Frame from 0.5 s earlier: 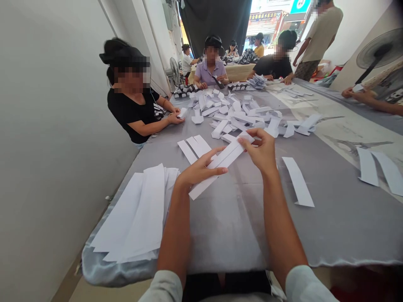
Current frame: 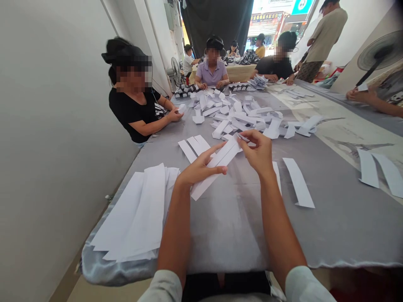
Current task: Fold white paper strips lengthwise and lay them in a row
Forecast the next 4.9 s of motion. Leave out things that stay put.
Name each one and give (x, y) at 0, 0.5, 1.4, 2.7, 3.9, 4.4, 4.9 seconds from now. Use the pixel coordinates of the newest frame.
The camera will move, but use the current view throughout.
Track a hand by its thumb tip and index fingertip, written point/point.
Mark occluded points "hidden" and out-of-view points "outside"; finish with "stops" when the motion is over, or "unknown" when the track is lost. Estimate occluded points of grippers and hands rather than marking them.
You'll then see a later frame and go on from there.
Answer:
white paper strip: (219, 164) (218, 168) (216, 170) (209, 133) (170, 122) (189, 143) (211, 146)
left hand: (231, 168)/(230, 143) (233, 172)/(228, 143) (233, 171)/(228, 141) (204, 139)/(200, 139) (213, 143)/(216, 143) (191, 134)/(195, 137) (181, 135)/(181, 138)
right hand: (239, 139)/(239, 136) (238, 141)/(234, 137) (235, 139)/(232, 131) (235, 138)/(241, 139) (207, 147)/(212, 151) (217, 149)/(222, 152) (238, 148)/(243, 149)

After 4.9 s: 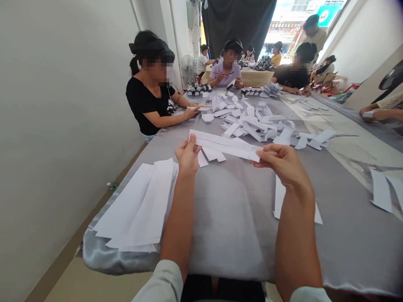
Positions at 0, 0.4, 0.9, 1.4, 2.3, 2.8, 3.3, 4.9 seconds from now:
white paper strip: (225, 146) (227, 141) (224, 142) (221, 147) (190, 167) (188, 160) (188, 160) (184, 149)
left hand: (196, 131)/(195, 135) (198, 133)/(193, 135) (196, 133)/(190, 135) (188, 135)/(181, 135) (214, 145)/(217, 140) (209, 160)/(206, 157) (215, 167)/(204, 161) (219, 155)/(216, 147)
right hand: (255, 152)/(258, 153) (257, 151)/(261, 152) (252, 154)/(255, 155) (246, 156)/(251, 154) (202, 181)/(199, 179) (199, 189)/(192, 181) (201, 196)/(193, 186) (164, 187)/(180, 192)

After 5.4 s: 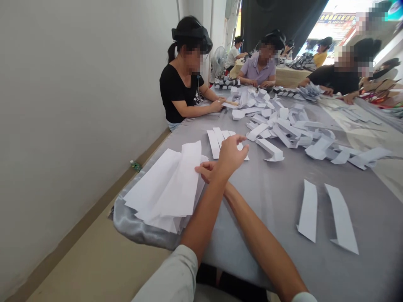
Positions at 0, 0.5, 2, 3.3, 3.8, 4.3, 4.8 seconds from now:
white paper strip: (187, 178) (218, 151) (252, 160) (234, 134) (233, 138) (238, 148) (262, 132)
left hand: (247, 146)/(248, 140) (247, 141)/(251, 136) (255, 153)/(241, 156) (234, 118)/(229, 129) (226, 119)/(214, 122) (223, 118)/(216, 119) (232, 121)/(223, 125)
right hand: (193, 169)/(205, 174) (232, 149)/(232, 150) (281, 132)/(271, 139) (251, 160)/(251, 160) (257, 162)/(254, 156) (261, 168)/(259, 163) (308, 133)/(307, 135)

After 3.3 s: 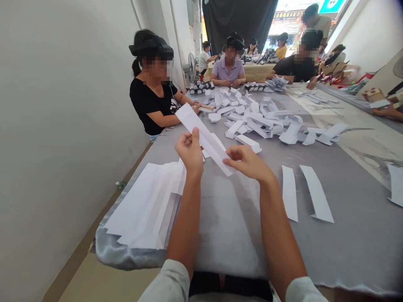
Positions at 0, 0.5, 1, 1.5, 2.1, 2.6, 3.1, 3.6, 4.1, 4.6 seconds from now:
white paper strip: (205, 139) (205, 143) (213, 151) (230, 133) (262, 119) (255, 122) (253, 143) (258, 147) (261, 151) (266, 166)
left hand: (197, 125)/(198, 136) (192, 127)/(184, 131) (189, 127)/(185, 128) (197, 129)/(192, 132) (230, 137)/(219, 143) (233, 144)/(222, 145) (235, 154)/(224, 152) (233, 156)/(222, 153) (233, 160)/(232, 155) unknown
right hand: (223, 162)/(223, 161) (227, 163)/(226, 157) (234, 167)/(232, 162) (263, 128)/(266, 128) (226, 135)/(222, 143) (231, 134)/(224, 143) (262, 127)/(251, 133) (302, 126)/(281, 129) (323, 133)/(318, 128) (193, 167)/(195, 152)

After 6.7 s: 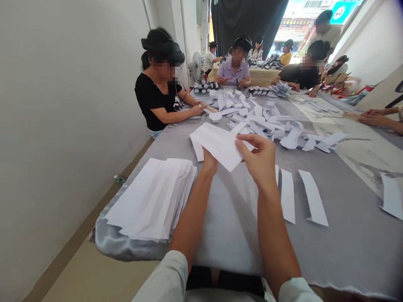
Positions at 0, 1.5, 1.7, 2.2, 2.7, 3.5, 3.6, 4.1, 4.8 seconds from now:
white paper strip: (219, 145) (232, 127) (233, 125) (225, 125) (219, 125) (233, 170) (233, 169) (229, 173) (226, 183)
right hand: (239, 140)/(236, 138) (238, 145)/(247, 140) (235, 146)/(244, 142) (233, 143)/(239, 149) (224, 159)/(226, 163) (246, 139)/(247, 147) (249, 138)/(248, 145) (249, 137)/(239, 141) (236, 151)/(240, 161)

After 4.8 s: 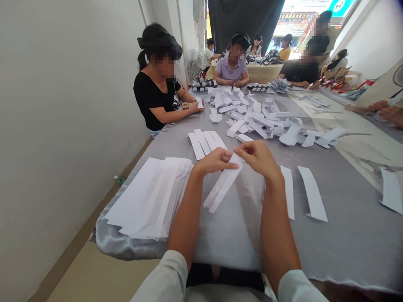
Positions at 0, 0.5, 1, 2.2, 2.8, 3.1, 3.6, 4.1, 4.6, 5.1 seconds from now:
white paper strip: (224, 180) (225, 188) (233, 196) (242, 138) (217, 140) (216, 145) (226, 150) (262, 151) (247, 192) (257, 178)
left hand: (242, 170)/(236, 169) (243, 155)/(237, 163) (246, 163)/(235, 167) (217, 133)/(211, 137) (213, 129)/(220, 134) (201, 134)/(205, 128) (195, 139)/(196, 131) (188, 142)/(187, 134) (195, 138)/(196, 131) (200, 136)/(202, 129)
right hand: (233, 148)/(238, 158) (235, 146)/(237, 154) (234, 150)/(240, 158) (274, 127)/(276, 135) (234, 149)/(237, 151) (235, 153)/(239, 155) (241, 156)/(247, 158) (285, 154)/(287, 152) (243, 217)/(241, 210) (253, 199)/(250, 190)

